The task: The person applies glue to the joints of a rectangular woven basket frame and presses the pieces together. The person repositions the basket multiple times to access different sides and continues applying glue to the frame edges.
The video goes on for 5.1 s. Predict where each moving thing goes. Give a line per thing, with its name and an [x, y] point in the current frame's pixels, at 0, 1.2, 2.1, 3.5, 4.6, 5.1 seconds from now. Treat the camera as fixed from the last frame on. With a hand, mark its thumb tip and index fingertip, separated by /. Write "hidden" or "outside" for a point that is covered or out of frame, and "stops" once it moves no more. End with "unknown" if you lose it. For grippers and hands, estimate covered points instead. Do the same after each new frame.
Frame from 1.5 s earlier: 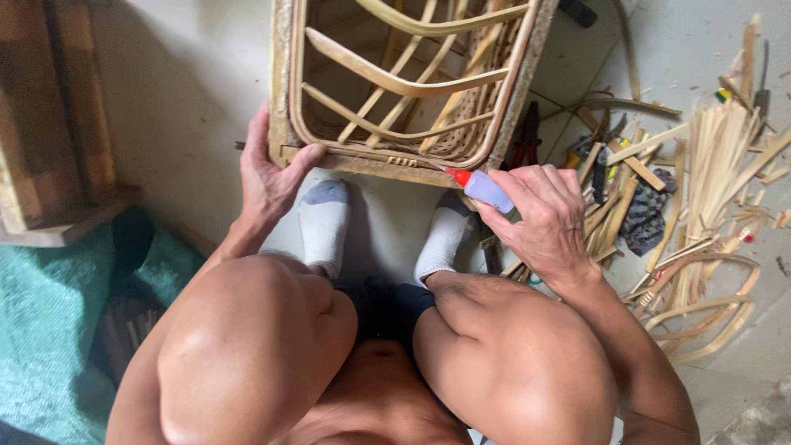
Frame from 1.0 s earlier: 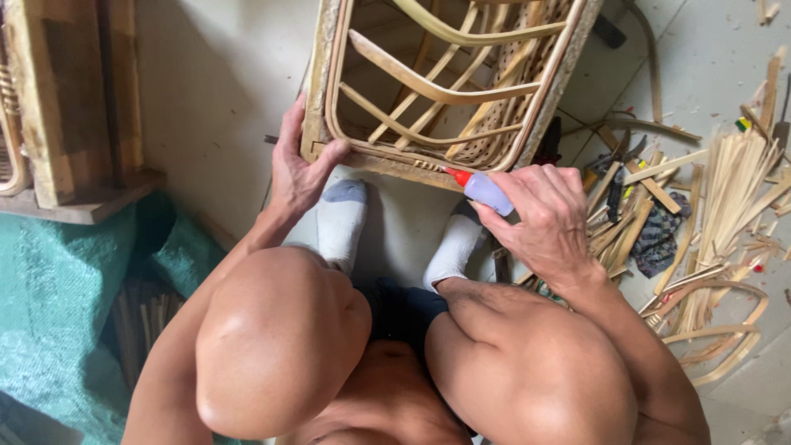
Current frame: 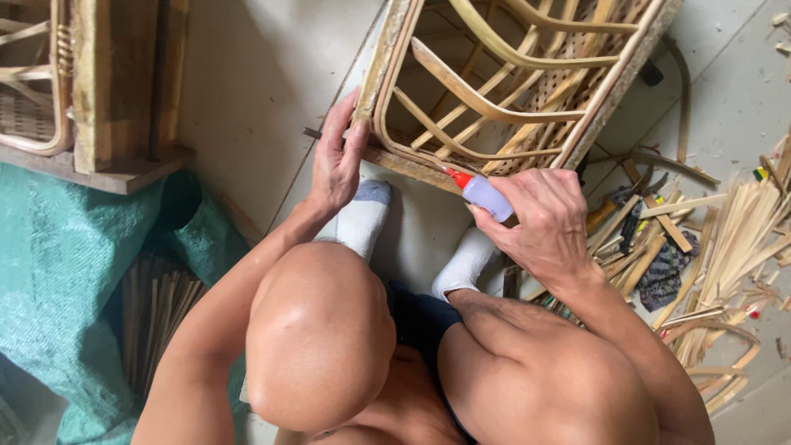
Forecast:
small glue bottle with red nozzle: [484, 195] [465, 112] [367, 66] hidden hidden hidden
woven basket in wooden mold with bamboo braces: [504, 72] [519, 50] [513, 45] [516, 41] [531, 21] [525, 18]
right hand: [477, 208]/[493, 184] [464, 128]/[470, 93] [382, 51]/[368, 30] unknown

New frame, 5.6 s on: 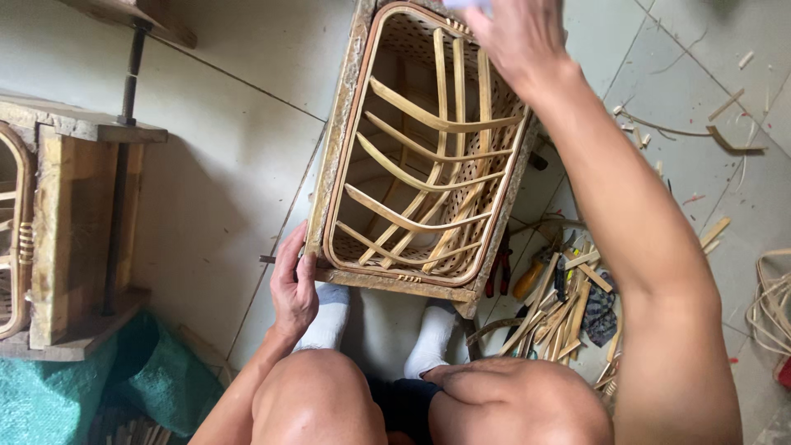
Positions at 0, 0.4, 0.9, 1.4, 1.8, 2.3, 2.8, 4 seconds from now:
small glue bottle with red nozzle: [465, 4] [467, 22] [463, 5] [490, 25] [505, 34] [514, 52] [546, 66] [536, 148]
right hand: [476, 9]/[485, 5] [474, 35]/[481, 20] [481, 11]/outside [493, 43]/[497, 26] [511, 51]/[516, 37] [526, 66]/[530, 55] [552, 81]/[558, 66] [550, 145]/[527, 152]

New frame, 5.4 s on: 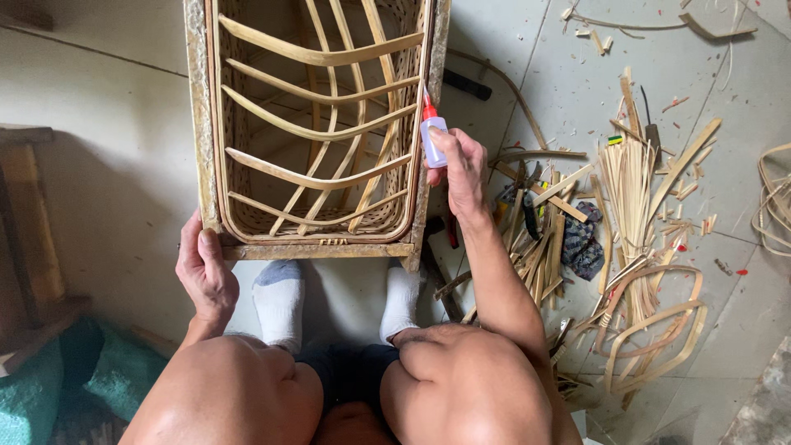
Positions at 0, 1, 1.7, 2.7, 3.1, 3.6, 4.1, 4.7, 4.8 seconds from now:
small glue bottle with red nozzle: [434, 138] [429, 201] [428, 233] [441, 251] [443, 239] [425, 242] [403, 246] [372, 249] [370, 250]
woven basket in wooden mold with bamboo braces: [321, 99] [320, 118] [325, 130] [326, 151] [326, 156] [321, 157] [325, 153] [319, 148] [319, 149]
left hand: [206, 231]/[205, 207] [204, 230]/[208, 204] [207, 229]/[211, 205] [268, 230]/[233, 192] [269, 229]/[231, 189] [263, 231]/[221, 189] [265, 232]/[215, 189] [257, 238]/[209, 190] [257, 239]/[206, 191]
right hand: [440, 133]/[431, 145] [434, 202]/[428, 207] [432, 232]/[426, 235] [436, 266]/[447, 240] [445, 250]/[448, 226] [429, 253]/[430, 229] [409, 257]/[408, 233] [377, 261]/[375, 237] [372, 263]/[372, 238]

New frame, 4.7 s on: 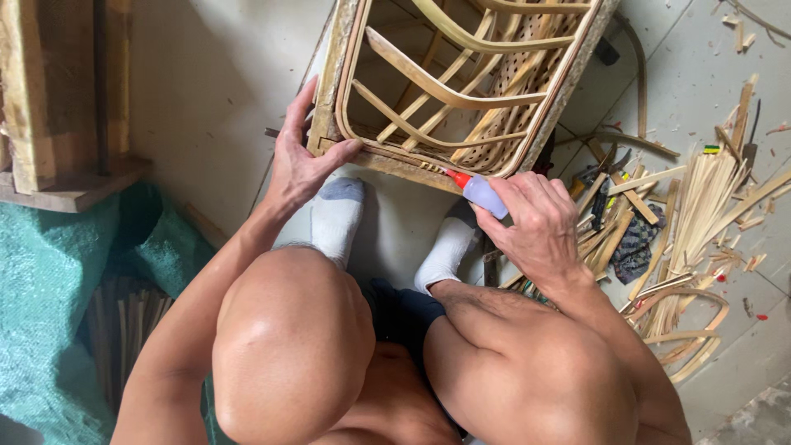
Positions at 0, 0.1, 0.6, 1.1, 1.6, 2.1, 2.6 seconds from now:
small glue bottle with red nozzle: [482, 194] [482, 194] [459, 190] [437, 183] [419, 176] [363, 58] [327, 81]
woven basket in wooden mold with bamboo braces: [457, 64] [457, 65] [459, 59] [463, 44] [468, 26] [474, 30] [469, 22]
left hand: [358, 147]/[316, 77] [358, 148]/[313, 77] [345, 140]/[307, 83] [311, 120]/[309, 91] [309, 120]/[309, 94] [320, 129]/[315, 102] [309, 126]/[315, 103]
right hand: [481, 209]/[492, 182] [478, 209]/[491, 182] [456, 205]/[464, 177] [435, 197]/[443, 168] [419, 190]/[426, 159] [380, 46]/[359, 34] [342, 67]/[322, 47]

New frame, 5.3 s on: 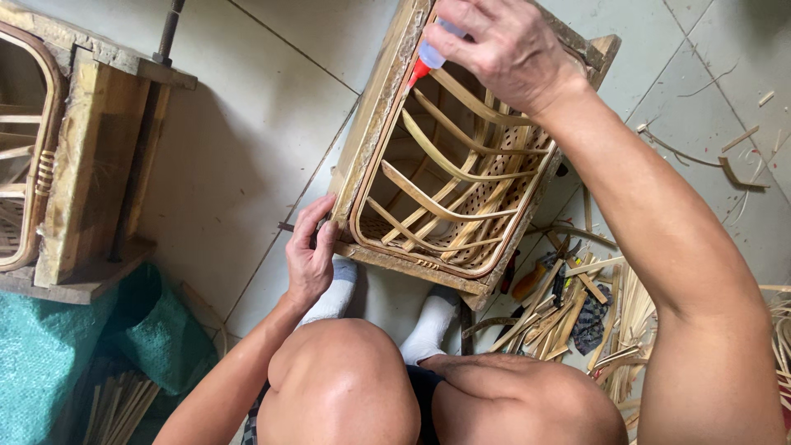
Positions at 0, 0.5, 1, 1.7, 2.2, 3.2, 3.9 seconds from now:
small glue bottle with red nozzle: [431, 53] [509, 26] outside [600, 192] [602, 205] [611, 218] [611, 218]
woven basket in wooden mold with bamboo braces: [467, 142] [459, 134] [456, 137] [422, 122] [418, 133] [433, 129] [448, 119]
woven basket in wooden mold with clamp rod: [52, 161] [52, 161] [52, 161] [52, 161] [52, 161] [52, 161] outside
left hand: [331, 225]/[333, 201] [329, 221]/[332, 198] [327, 219]/[329, 197] [313, 206]/[317, 190] [315, 218]/[308, 205] [305, 215]/[306, 202] outside

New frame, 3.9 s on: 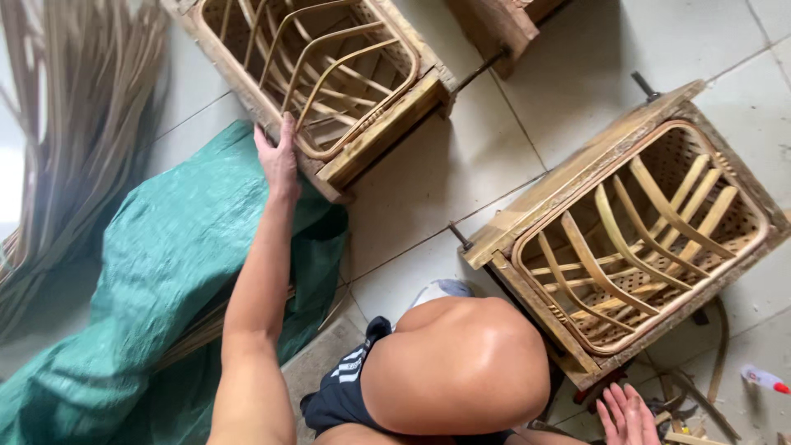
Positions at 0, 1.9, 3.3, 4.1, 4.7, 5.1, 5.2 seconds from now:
woven basket in wooden mold with bamboo braces: [633, 235] [628, 243] [609, 212] [593, 198] [598, 190] [606, 181] [598, 179]
woven basket in wooden mold with clamp rod: [315, 64] [442, 17] [442, 17] hidden hidden hidden hidden
left hand: [289, 117]/[260, 113] outside [534, 292]/[505, 233] [526, 251]/[515, 225] [514, 256]/[502, 224] stops
right hand: [635, 401]/[629, 390] [596, 377]/[571, 366] [600, 397]/[590, 381] [616, 438]/[640, 441] [619, 415]/[650, 419] [614, 409]/[642, 413] [614, 409]/[641, 413]

